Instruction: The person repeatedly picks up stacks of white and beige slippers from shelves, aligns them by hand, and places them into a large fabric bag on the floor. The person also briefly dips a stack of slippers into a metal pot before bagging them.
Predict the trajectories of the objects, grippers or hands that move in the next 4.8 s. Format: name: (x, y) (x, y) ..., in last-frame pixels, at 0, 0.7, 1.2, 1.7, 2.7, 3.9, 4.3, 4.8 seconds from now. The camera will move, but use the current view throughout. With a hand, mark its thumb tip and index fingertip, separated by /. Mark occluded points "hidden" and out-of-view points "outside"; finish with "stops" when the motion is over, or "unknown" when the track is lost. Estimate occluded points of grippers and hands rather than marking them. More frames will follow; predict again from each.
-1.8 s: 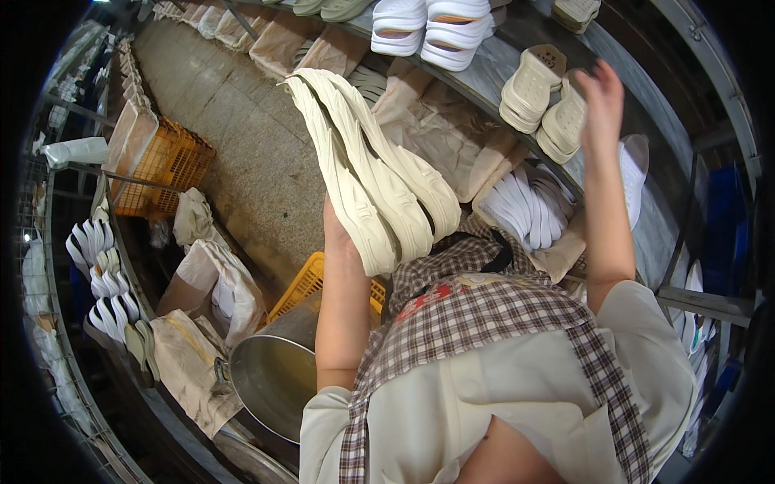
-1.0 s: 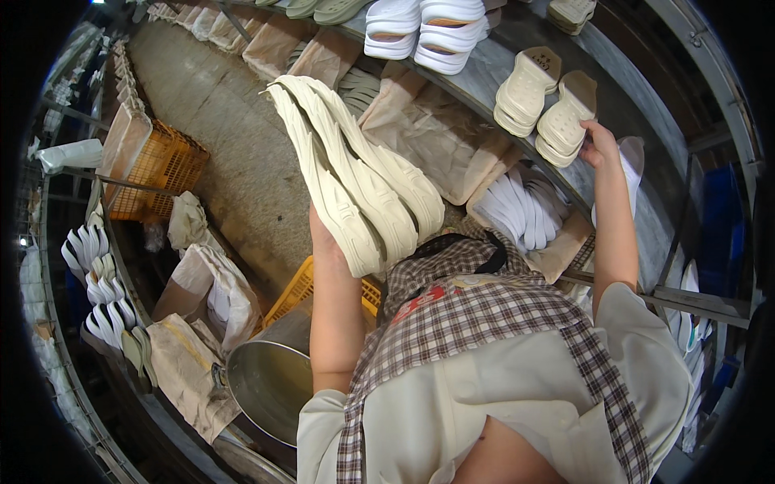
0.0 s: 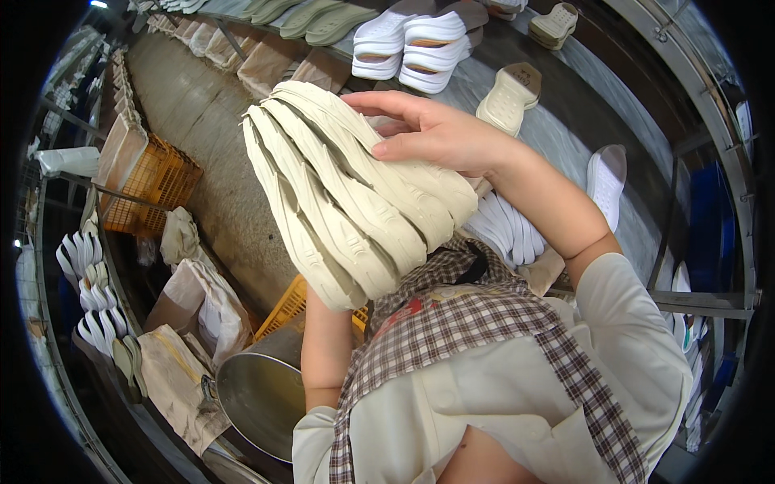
stack of cream slipper soles: (337, 208) (329, 213) (334, 177) (350, 199) (387, 242) (435, 190) stops
small stack of cream slipper soles: (394, 163) (384, 167) (391, 166) (395, 166) hidden (440, 176) stops
right hand: (377, 152)/(344, 107) (364, 144)/(332, 110) (345, 162)/(342, 131) (388, 133)/(332, 155) (393, 232)/(379, 232) (438, 201)/(443, 172) (419, 181)/(424, 164) (448, 116)/(444, 98)

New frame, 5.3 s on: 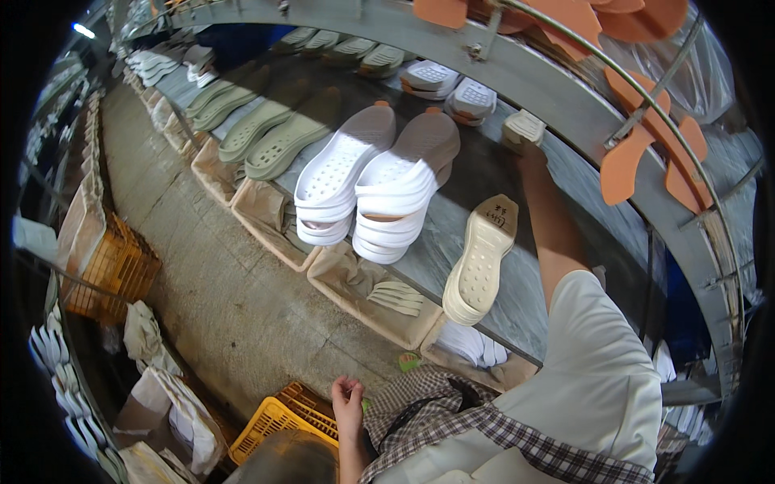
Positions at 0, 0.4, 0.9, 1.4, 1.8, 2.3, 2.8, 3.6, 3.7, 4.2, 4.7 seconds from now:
stack of cream slipper soles: (523, 128) (547, 176) (268, 398) (265, 439) (274, 429) (264, 430) (266, 437) (269, 428) (289, 439) (279, 430) (275, 432)
left hand: (358, 386)/(347, 377) (355, 379)/(343, 363) (222, 399)/(238, 343) (216, 398)/(237, 361) (219, 394)/(242, 352) (224, 390)/(250, 356) (244, 420)/(252, 366) (270, 417)/(261, 376) (262, 419)/(268, 380) (250, 410)/(268, 379) (266, 416)/(268, 382)
right hand: (522, 135)/(522, 136) (565, 207)/(550, 195) (387, 429)/(369, 365) (332, 468)/(300, 401) (319, 451)/(297, 392) (318, 451)/(296, 402) (316, 469)/(289, 389) (333, 444)/(300, 393) (332, 417)/(298, 400) (340, 438)/(315, 403) (348, 452)/(306, 402)

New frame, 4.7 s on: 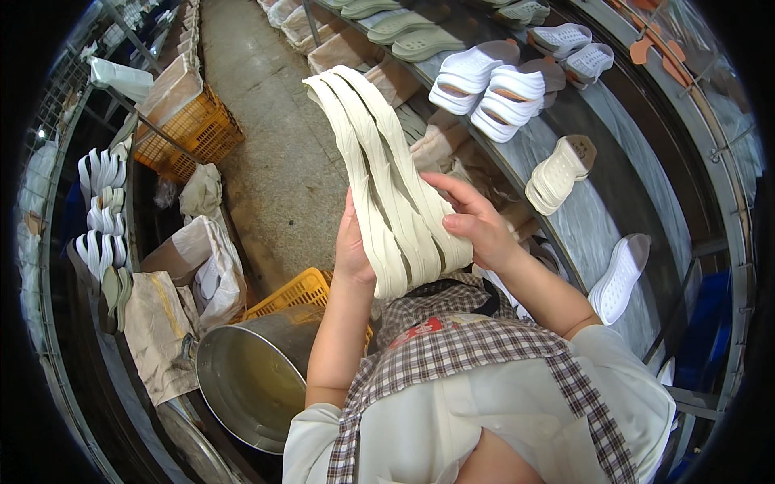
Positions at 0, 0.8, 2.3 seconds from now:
stack of cream slipper soles: (387, 184) (365, 201) (389, 213)
left hand: (365, 195)/(378, 172) (348, 203)/(369, 187) (372, 199)/(406, 191)
right hand: (445, 221)/(421, 177) (419, 240)/(407, 185) (545, 174)/(577, 174)

